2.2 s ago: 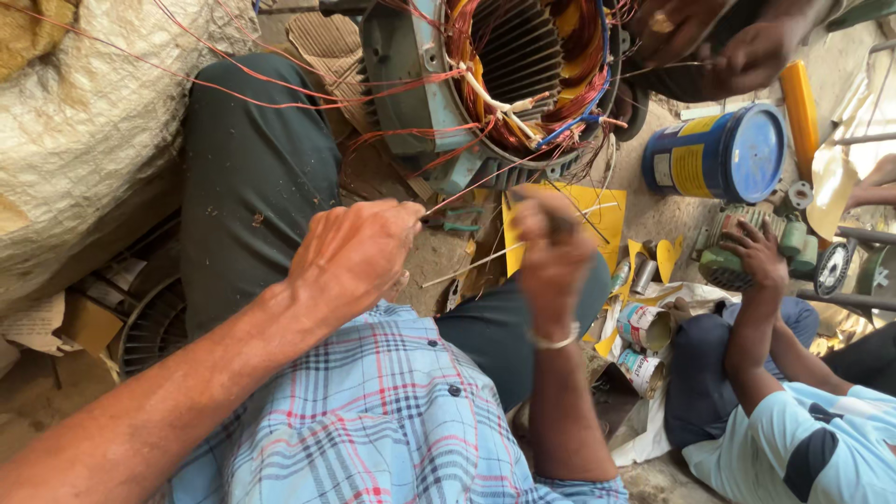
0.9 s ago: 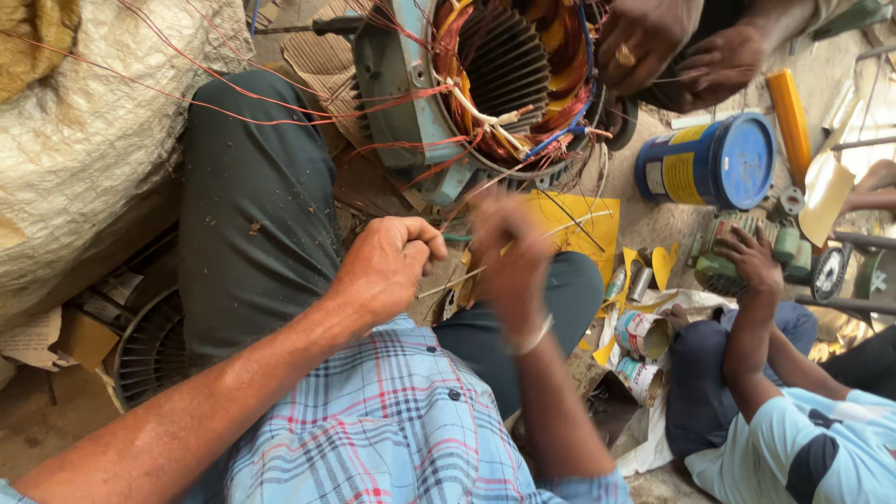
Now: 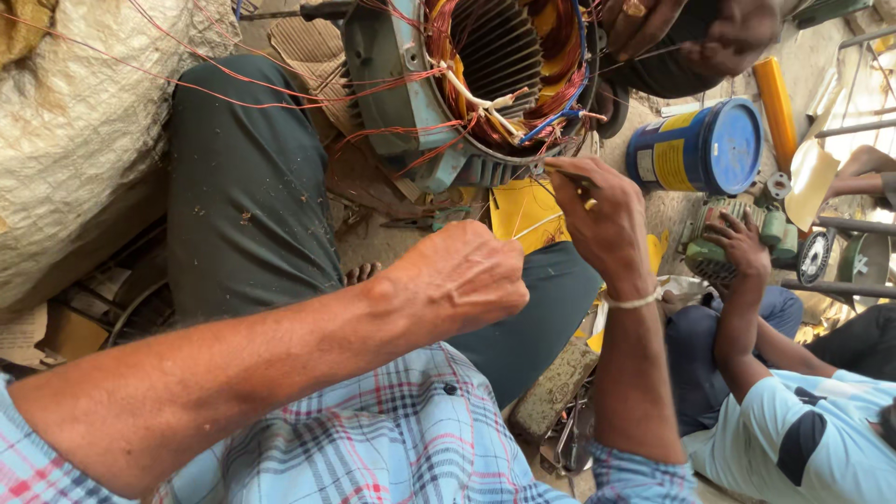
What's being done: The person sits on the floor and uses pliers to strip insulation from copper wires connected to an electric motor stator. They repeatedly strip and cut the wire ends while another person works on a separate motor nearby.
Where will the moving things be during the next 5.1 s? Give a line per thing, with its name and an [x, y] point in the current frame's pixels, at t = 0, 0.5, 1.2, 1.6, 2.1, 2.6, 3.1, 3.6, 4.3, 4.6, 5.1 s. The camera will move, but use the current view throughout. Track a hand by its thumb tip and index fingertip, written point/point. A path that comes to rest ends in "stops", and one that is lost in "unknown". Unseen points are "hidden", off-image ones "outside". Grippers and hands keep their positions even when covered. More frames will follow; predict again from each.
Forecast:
flat metal scraper blade: [574, 182] [557, 178] [528, 242] [531, 245] [466, 263] [534, 221] [552, 165] [585, 196] [490, 223] [543, 163] [493, 224]
thin copper lead wire: [535, 199] [513, 200] [503, 195] [491, 198] [486, 190] [486, 181] [477, 189] [476, 176] [480, 169] [479, 176] [479, 178]
left hand: [483, 290]/[475, 285] [464, 290]/[456, 289] [436, 264]/[435, 264] [429, 248]/[442, 253] [419, 243]/[428, 247] [428, 240]/[444, 245] [416, 237]/[421, 247] [427, 212]/[409, 219] [421, 206]/[442, 214] [431, 220]/[446, 233] [430, 229]/[424, 218]
right hand: [556, 184]/[553, 172] [534, 188]/[529, 176] [508, 222]/[500, 212] [512, 242]/[500, 224] [481, 249]/[477, 243] [505, 201]/[505, 194] [517, 158]/[513, 149] [567, 190]/[565, 174] [478, 196]/[474, 203] [519, 166]/[520, 159] [482, 188]/[481, 182]

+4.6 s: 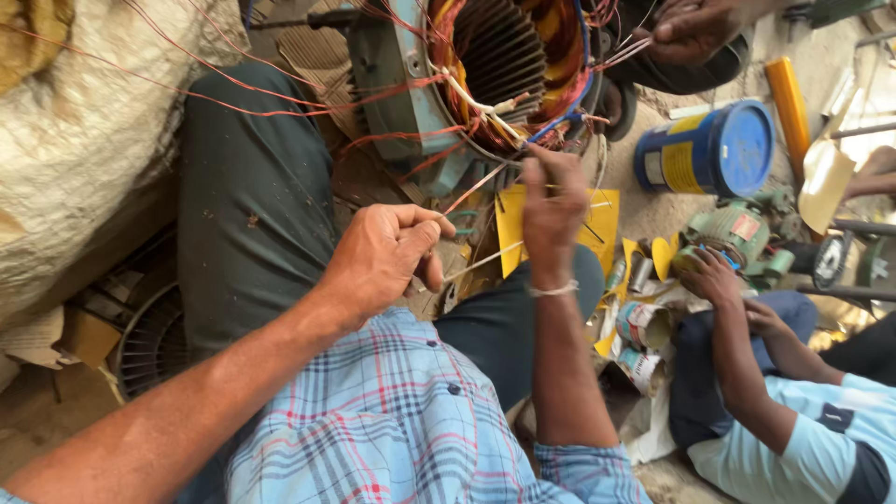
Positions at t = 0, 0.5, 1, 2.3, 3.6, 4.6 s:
flat metal scraper blade: [546, 171] [495, 231] [472, 246] [537, 186] [599, 195] [607, 220]
thin copper lead wire: [482, 183] [482, 185] [489, 191] [482, 177] [495, 167] hidden
left hand: [435, 227]/[450, 240] [434, 237]/[428, 225] [427, 244]/[427, 236] [429, 223]/[448, 224] [440, 217]/[453, 207] [534, 313]/[539, 306]
right hand: [522, 173]/[523, 166] [485, 196]/[483, 190] [479, 238]/[477, 233] [520, 167]/[517, 163] [584, 202]/[577, 191] [583, 209]/[581, 194]

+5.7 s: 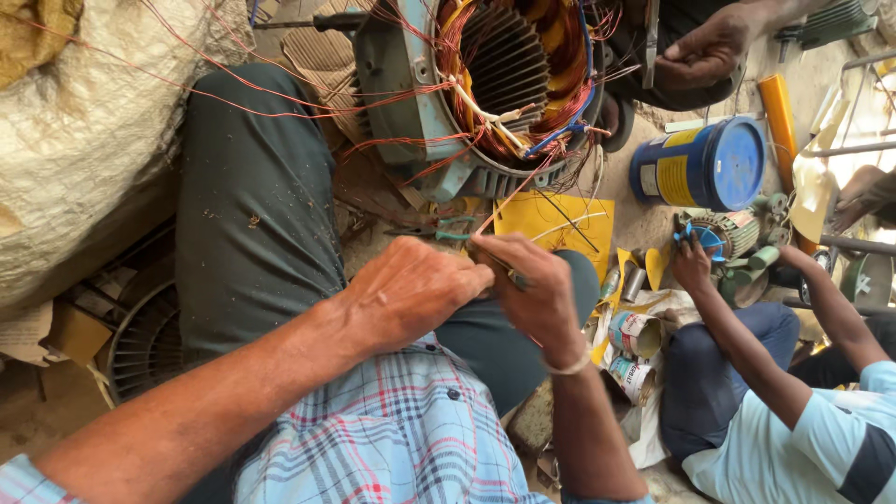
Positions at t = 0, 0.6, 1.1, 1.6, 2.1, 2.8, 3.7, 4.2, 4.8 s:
flat metal scraper blade: [501, 266] [568, 219] [557, 197] [534, 183] [575, 236] [575, 208] [567, 225] [547, 213] [500, 227]
thin copper lead wire: [510, 197] [504, 215] [495, 214] [476, 187] [499, 207] [510, 225] [496, 203] [481, 182] [490, 181]
left hand: [467, 289]/[470, 287] [469, 294]/[475, 284] [467, 262]/[467, 255] [403, 195]/[425, 197] [455, 233]/[467, 244] [472, 301]/[468, 295] [434, 234]/[453, 255] [407, 210]/[418, 205] [421, 218]/[434, 229]
right hand: [504, 251]/[496, 235] [540, 210]/[536, 191] [532, 195]/[533, 175] [512, 182]/[510, 164] [559, 224]/[554, 206] [556, 201]/[556, 182] [541, 233]/[539, 215] [523, 196]/[515, 165] [478, 192]/[478, 186]

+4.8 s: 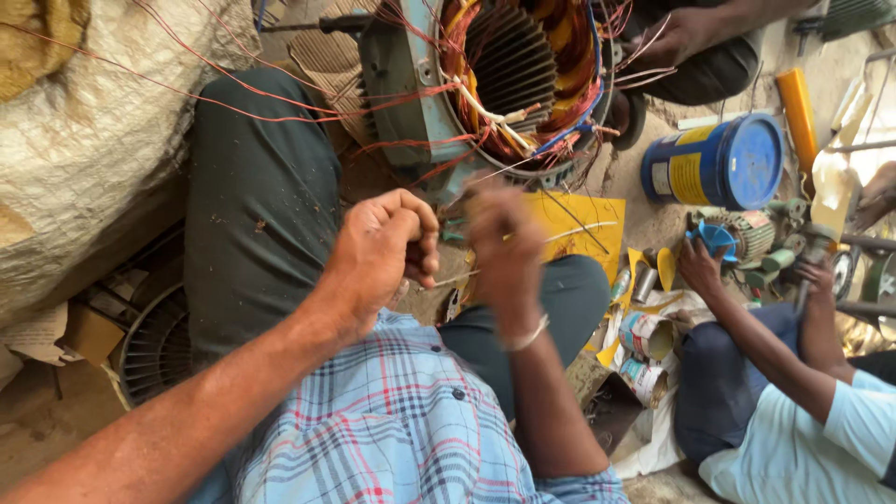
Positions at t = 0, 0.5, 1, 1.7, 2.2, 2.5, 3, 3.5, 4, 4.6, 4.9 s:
flat metal scraper blade: [500, 224] [614, 202] [554, 212] [512, 261] [553, 216] [480, 269] [620, 189] [592, 234] [546, 236] [570, 187] [552, 176]
thin copper lead wire: [487, 178] [555, 226] [513, 215] [501, 192] [487, 189] [482, 195] [490, 212] hidden hidden hidden hidden
thin copper lead wire: hidden hidden hidden hidden hidden hidden hidden hidden [543, 176] [501, 186] [490, 196]
left hand: [418, 218]/[431, 228] [554, 350]/[541, 348] [484, 325]/[482, 319] [433, 238]/[448, 253] [407, 210]/[418, 209] [425, 224]/[426, 213] [470, 230]/[461, 225] [520, 203]/[518, 198] [533, 191]/[522, 202] [455, 230]/[452, 225] [457, 233]/[454, 231]
right hand: [477, 189]/[477, 182] [591, 206]/[587, 189] [533, 215]/[530, 204] [501, 245]/[492, 224] [510, 197]/[510, 175] [476, 252]/[465, 233] [602, 188]/[590, 182] [577, 231]/[558, 227] [528, 237]/[514, 231] [547, 191]/[550, 175] [530, 174]/[535, 158]

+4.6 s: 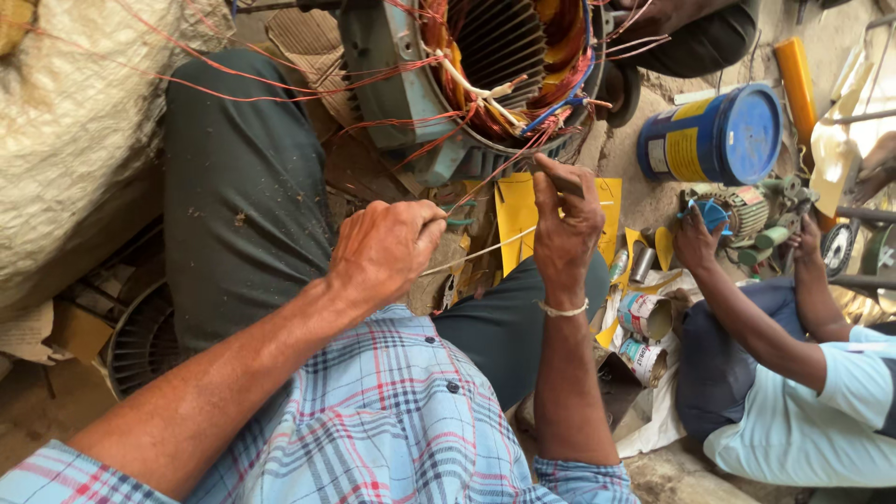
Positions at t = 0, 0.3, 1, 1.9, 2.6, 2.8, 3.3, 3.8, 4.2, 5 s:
flat metal scraper blade: [560, 178] [541, 167] [459, 255] [502, 225] [448, 235] [453, 223] [563, 200] [458, 225] [562, 166] [487, 243]
thin copper lead wire: [490, 178] [478, 188] [471, 188] [464, 189] [457, 179] [449, 176] [472, 197] [482, 174] [476, 183] [474, 177]
left hand: [444, 223]/[442, 218] [446, 227]/[443, 225] [427, 228]/[421, 231] [411, 233]/[407, 232] [406, 219]/[399, 220] [390, 212]/[386, 216] [399, 241]/[407, 251] [417, 222]/[418, 226] [417, 239]/[435, 254] [401, 234]/[417, 248]
right hand: [537, 182]/[539, 166] [520, 165]/[524, 149] [472, 227]/[469, 224] [481, 208]/[483, 207] [445, 201]/[445, 196] [446, 243]/[447, 222] [541, 199]/[542, 180] [458, 202]/[454, 199] [546, 170]/[544, 152] [466, 217]/[460, 210]

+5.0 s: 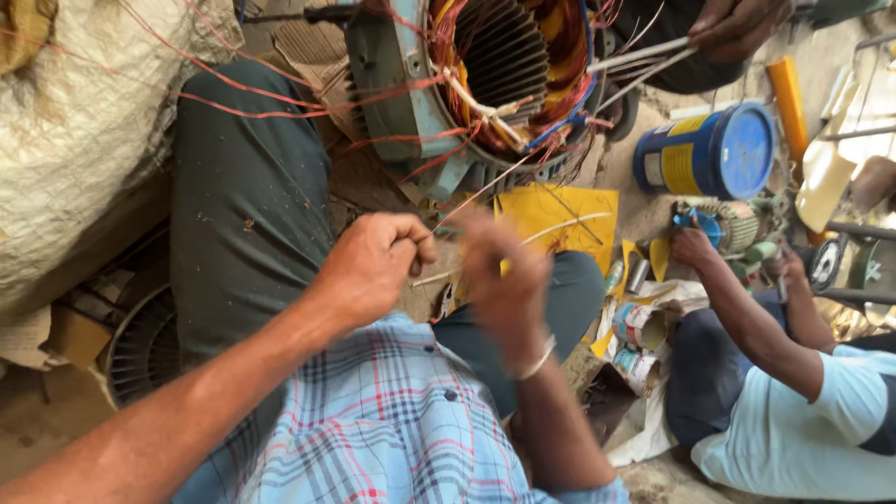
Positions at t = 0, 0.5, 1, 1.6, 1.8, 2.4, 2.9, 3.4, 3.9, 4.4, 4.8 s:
flat metal scraper blade: [497, 255] [592, 211] [525, 273] [549, 240] [538, 219] [488, 272] [529, 235] [592, 213] [564, 175] [547, 181] [537, 168]
thin copper lead wire: [484, 189] [511, 189] [520, 204] [509, 208] [510, 196] [487, 198] [486, 193] [497, 213] [496, 182] [485, 185] [481, 177]
left hand: [410, 243]/[426, 257] [448, 256]/[449, 256] [457, 303]/[445, 303] [445, 282]/[439, 280] [446, 278]/[443, 275] [422, 252]/[437, 267] [428, 241]/[422, 266] [444, 265]/[448, 268] [438, 216]/[462, 220] [434, 232]/[439, 234] [429, 232]/[436, 232]
right hand: [477, 228]/[472, 222] [566, 214]/[562, 199] [506, 262]/[490, 245] [533, 232]/[519, 222] [517, 207]/[519, 191] [478, 265]/[467, 247] [510, 243]/[503, 219] [577, 205]/[574, 187] [545, 167]/[545, 152] [523, 182]/[522, 166] [522, 167]/[520, 150]

